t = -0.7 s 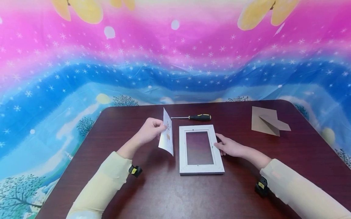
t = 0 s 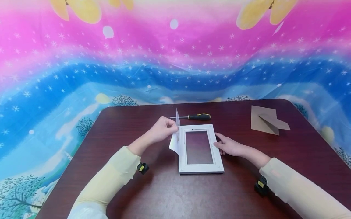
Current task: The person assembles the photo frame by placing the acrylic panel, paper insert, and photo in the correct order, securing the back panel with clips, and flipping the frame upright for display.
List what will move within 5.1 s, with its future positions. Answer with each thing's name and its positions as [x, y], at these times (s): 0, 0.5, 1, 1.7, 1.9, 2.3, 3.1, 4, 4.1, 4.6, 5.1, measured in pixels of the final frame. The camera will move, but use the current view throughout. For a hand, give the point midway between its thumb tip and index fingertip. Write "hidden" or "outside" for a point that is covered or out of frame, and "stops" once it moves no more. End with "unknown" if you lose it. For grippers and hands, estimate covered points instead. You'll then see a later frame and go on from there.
photo print of a potted plant: [177, 134] [185, 140] [187, 144] [192, 144] [193, 145] [195, 147] [196, 149] stops
left hand: [175, 132] [184, 136] [188, 140] [195, 140] [197, 142] [200, 144] [206, 148] [209, 148] [209, 148] [205, 145] [191, 136]

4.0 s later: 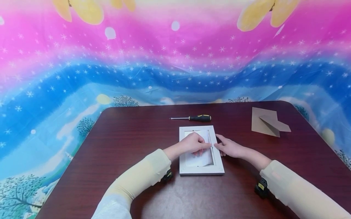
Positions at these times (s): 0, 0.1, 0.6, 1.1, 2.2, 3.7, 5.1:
left hand: [209, 150] [209, 150] [205, 147] [192, 137] [183, 131] stops
right hand: [216, 140] [216, 140] [216, 140] [216, 140] [216, 139] [268, 116] unknown

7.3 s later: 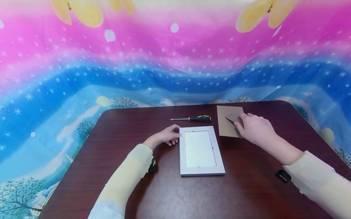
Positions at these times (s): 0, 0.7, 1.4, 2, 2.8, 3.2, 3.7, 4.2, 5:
brown back panel with stand: [231, 122] [218, 131] [203, 145] [198, 151] stops
right hand: [241, 122] [228, 131] [213, 147] [208, 153] [207, 151] [206, 151] [206, 151] [205, 150] [209, 155]

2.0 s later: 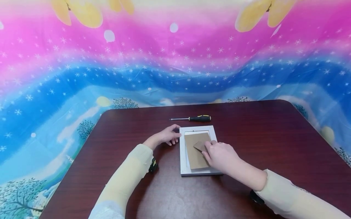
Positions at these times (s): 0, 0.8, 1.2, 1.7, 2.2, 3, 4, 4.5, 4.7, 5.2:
right hand: [209, 152] [207, 151] [206, 150] [206, 150] [205, 150] [209, 154] [214, 161] stops

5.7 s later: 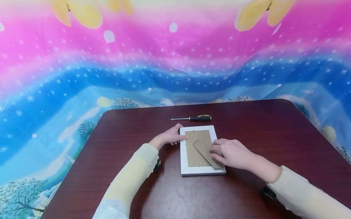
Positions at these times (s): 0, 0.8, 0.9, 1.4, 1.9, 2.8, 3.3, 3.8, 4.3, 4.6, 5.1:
black and yellow screwdriver: [191, 119] [191, 119] [191, 119] [191, 119] [191, 119] [193, 119] [198, 113] [206, 112] [220, 116] [227, 119] [233, 128]
right hand: [213, 155] [215, 124] [215, 121] [204, 116] [197, 118] [198, 119] [203, 114] [213, 114] [224, 117] [228, 120] [233, 128]

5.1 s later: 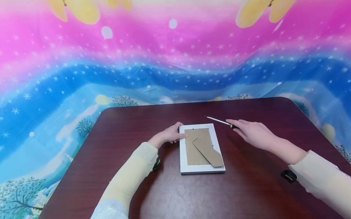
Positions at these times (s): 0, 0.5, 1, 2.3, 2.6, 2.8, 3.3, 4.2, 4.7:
black and yellow screwdriver: [233, 126] [236, 131] [238, 138] [244, 154] [244, 154] [243, 154] [243, 152] stops
right hand: [233, 127] [236, 133] [237, 138] [242, 155] stops

